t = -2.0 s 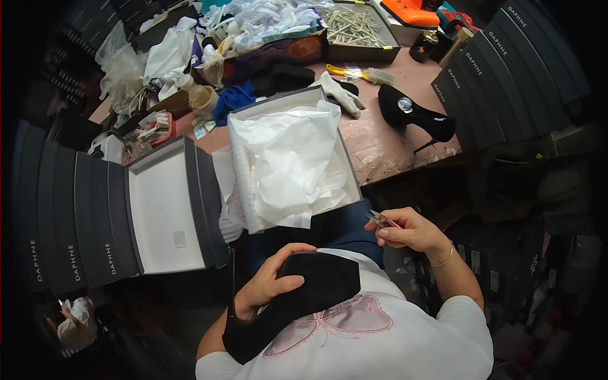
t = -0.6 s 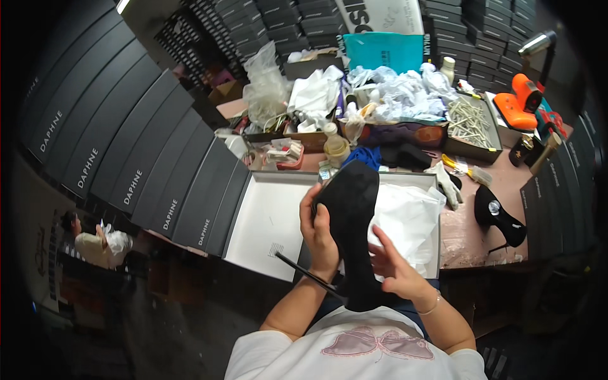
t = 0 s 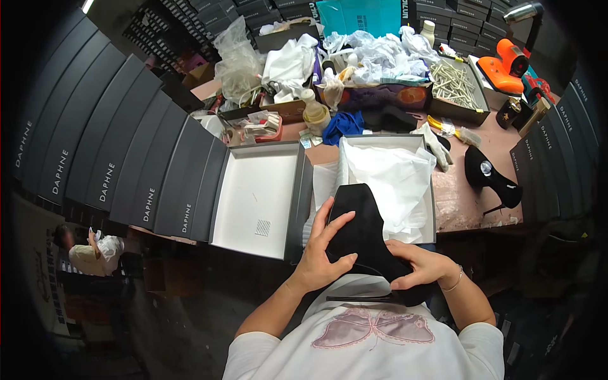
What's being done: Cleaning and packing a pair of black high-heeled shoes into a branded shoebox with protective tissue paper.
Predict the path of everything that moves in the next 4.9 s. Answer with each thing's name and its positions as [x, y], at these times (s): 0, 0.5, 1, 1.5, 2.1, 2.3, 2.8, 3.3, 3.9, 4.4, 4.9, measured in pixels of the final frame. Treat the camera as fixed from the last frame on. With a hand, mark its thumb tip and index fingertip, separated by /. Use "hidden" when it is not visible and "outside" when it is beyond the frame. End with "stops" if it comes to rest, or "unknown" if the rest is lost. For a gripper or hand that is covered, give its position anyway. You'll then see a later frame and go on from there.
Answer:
black high-heeled platform shoe: [366, 242] [370, 249] [370, 253] [370, 256] [374, 244] [372, 245] [361, 246] [387, 204] [467, 190] [484, 211] [453, 198]
white fabric shoe bag: [391, 182] [391, 182] [391, 182] [391, 182] [391, 182] [391, 182] [391, 182] [391, 182] [398, 126] [328, 166] [337, 195]
left hand: [355, 258]/[353, 215] [358, 262]/[359, 229] [349, 247]/[354, 229] [357, 263]/[358, 233] [337, 232]/[335, 202] [339, 236]/[337, 202] [357, 245]/[328, 204] [360, 206]/[355, 175] [408, 66]/[411, 63] [348, 214]/[339, 208] [313, 234]/[304, 217]
right hand: [392, 289]/[374, 258] [395, 301]/[380, 270] [391, 304]/[377, 274] [393, 305]/[375, 277] [403, 282]/[376, 259] [401, 286]/[375, 259] [381, 299]/[372, 259] [402, 281]/[405, 229] [456, 242]/[466, 211] [473, 266]/[471, 239] [455, 254]/[448, 225]

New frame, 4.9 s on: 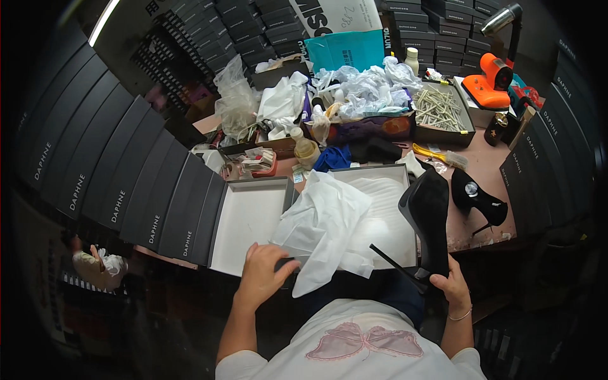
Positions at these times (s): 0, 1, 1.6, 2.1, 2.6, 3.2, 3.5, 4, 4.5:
black high-heeled platform shoe: [429, 223] [444, 227] [375, 265] [359, 247] stops
white fabric shoe bag: [321, 226] [327, 126] [304, 199] [302, 209] stops
black cloth strip: [382, 149] [382, 149] [382, 149] [382, 149] [382, 149] [382, 149] [382, 149] [373, 156] [362, 141]
left hand: [296, 262]/[288, 247] [331, 191]/[330, 186] [318, 261]/[316, 247] [364, 279]/[344, 237] [361, 248]/[361, 241] [352, 241]/[355, 231] [361, 244]/[365, 235] [367, 267]/[375, 256] [361, 304]/[373, 270]
right hand: [432, 277]/[427, 250] [472, 243]/[434, 229] [442, 303]/[395, 284] [388, 253]/[353, 251] [387, 259]/[359, 259] [378, 267]/[360, 277] [434, 170]/[433, 166] [386, 162]/[388, 154] [370, 148]/[366, 140]

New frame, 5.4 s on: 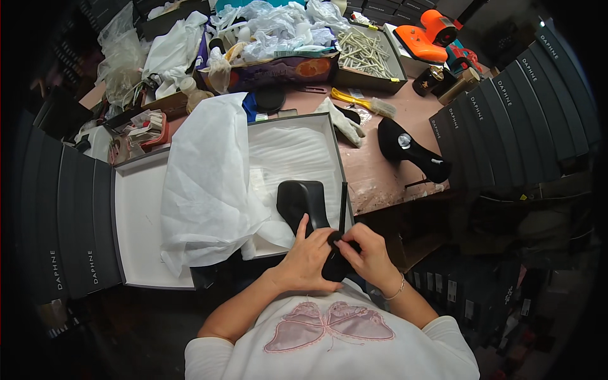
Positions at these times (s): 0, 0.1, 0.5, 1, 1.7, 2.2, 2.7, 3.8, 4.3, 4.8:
black high-heeled platform shoe: [312, 223] [311, 220] [310, 220] [306, 222] [288, 233] [305, 241] [287, 238] [281, 239] [276, 241] [271, 240]
black cloth strip: [337, 239] [335, 219] [335, 235] [328, 181] [338, 222] [320, 175] [335, 97] stops
white work glove: [341, 122] [341, 122] [341, 122] [341, 122] [341, 122] [341, 122] [325, 117] [248, 91] [205, 83] [244, 70]
left hand: [339, 286]/[334, 242] [341, 281]/[335, 235] [338, 280]/[334, 238] [332, 279]/[327, 235] [306, 288]/[304, 239] [321, 292]/[321, 249] [286, 237]/[299, 246] [281, 239]/[300, 250] [277, 242]/[293, 252] [277, 248]/[293, 252]
right hand: [340, 245]/[345, 240] [337, 224]/[345, 222] [341, 239]/[345, 237] [332, 185]/[338, 182] [345, 229]/[342, 214] [325, 171]/[328, 165] [328, 124]/[327, 111] [230, 79]/[227, 74] [193, 87]/[191, 80] [228, 70]/[237, 58]

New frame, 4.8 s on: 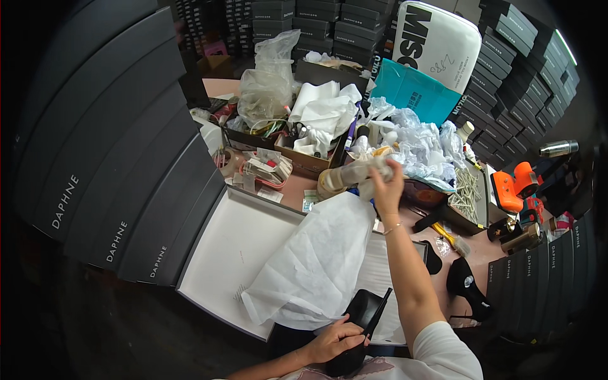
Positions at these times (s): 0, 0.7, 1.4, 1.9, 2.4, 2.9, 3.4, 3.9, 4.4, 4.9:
black high-heeled platform shoe: [355, 330] [358, 335] [378, 335] [376, 332] [377, 333] [378, 331] [376, 331] [374, 332] [369, 330] [371, 329]
white work glove: [380, 173] [383, 183] [398, 362] [390, 353] [397, 332] [384, 341] [391, 332] [391, 332] [380, 322] [419, 223]
left hand: [361, 338]/[365, 343] outside/[367, 340] [375, 378]/[384, 342] [371, 379]/[379, 343] [368, 376]/[378, 343] [370, 370]/[377, 335] [369, 371]/[379, 338] [368, 373]/[378, 337] [361, 369]/[371, 335] [362, 368]/[369, 338]
right hand: [373, 169]/[384, 162] [383, 168]/[381, 158] [398, 362]/[405, 353] [385, 364]/[384, 357] [397, 330]/[399, 322] [388, 341]/[388, 333] [400, 327]/[398, 322] [399, 326]/[400, 320] [386, 316]/[386, 309] [417, 232]/[433, 213]

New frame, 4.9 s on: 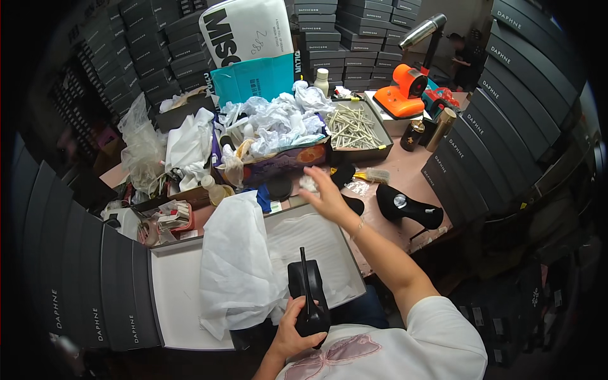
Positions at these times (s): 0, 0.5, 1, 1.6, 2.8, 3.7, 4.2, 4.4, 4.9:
black high-heeled platform shoe: [308, 297] [311, 299] [315, 307] [346, 292] [317, 264] [338, 273] [341, 280] [318, 317] [324, 284]
white fabric shoe bag: [237, 261] [237, 261] [237, 261] [237, 261] [237, 261] [236, 263] [248, 256] [247, 248] [261, 262]
left hand: [325, 335]/[314, 306] [329, 333]/[318, 304] [330, 340]/[314, 302] [343, 332]/[345, 322] [296, 304]/[292, 284] [197, 281]/[197, 277] [234, 250]/[230, 249] [247, 268]/[247, 263] [236, 273]/[235, 268]
right hand: [302, 193]/[308, 168] [328, 277]/[316, 271] [348, 282]/[339, 268] [355, 306]/[335, 293] [361, 327]/[339, 276] [380, 272]/[335, 277] [395, 285]/[346, 289] [394, 329]/[354, 318] [372, 291]/[340, 290]

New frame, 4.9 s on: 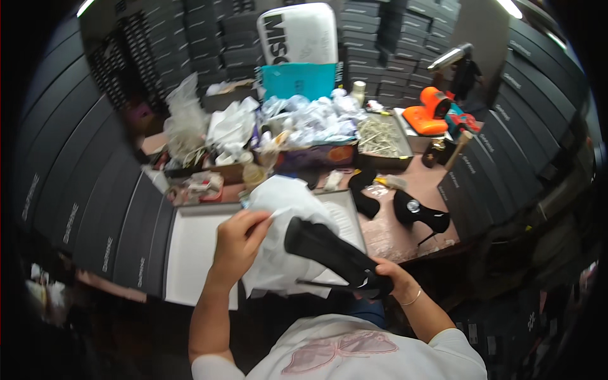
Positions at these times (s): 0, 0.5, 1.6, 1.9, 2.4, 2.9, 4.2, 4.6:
black high-heeled platform shoe: [336, 256] [345, 251] [343, 256] [342, 258] [343, 261] [346, 262] [340, 244] [349, 244]
white fabric shoe bag: [283, 228] [292, 234] [305, 219] [301, 217] [302, 219] [302, 218] [282, 228] [281, 229]
left hand: [264, 222]/[264, 218] [292, 195]/[290, 191] [296, 250]/[302, 238] [302, 251]/[307, 242] [307, 251]/[309, 245] [308, 253]/[311, 247] [322, 197]/[320, 191] [317, 199]/[314, 194]
right hand: [379, 267]/[349, 266] [390, 251]/[361, 256] [367, 281]/[346, 262] [367, 288]/[344, 267] [368, 293]/[346, 270] [369, 296]/[347, 270] [389, 244]/[357, 247] [402, 246]/[366, 250]

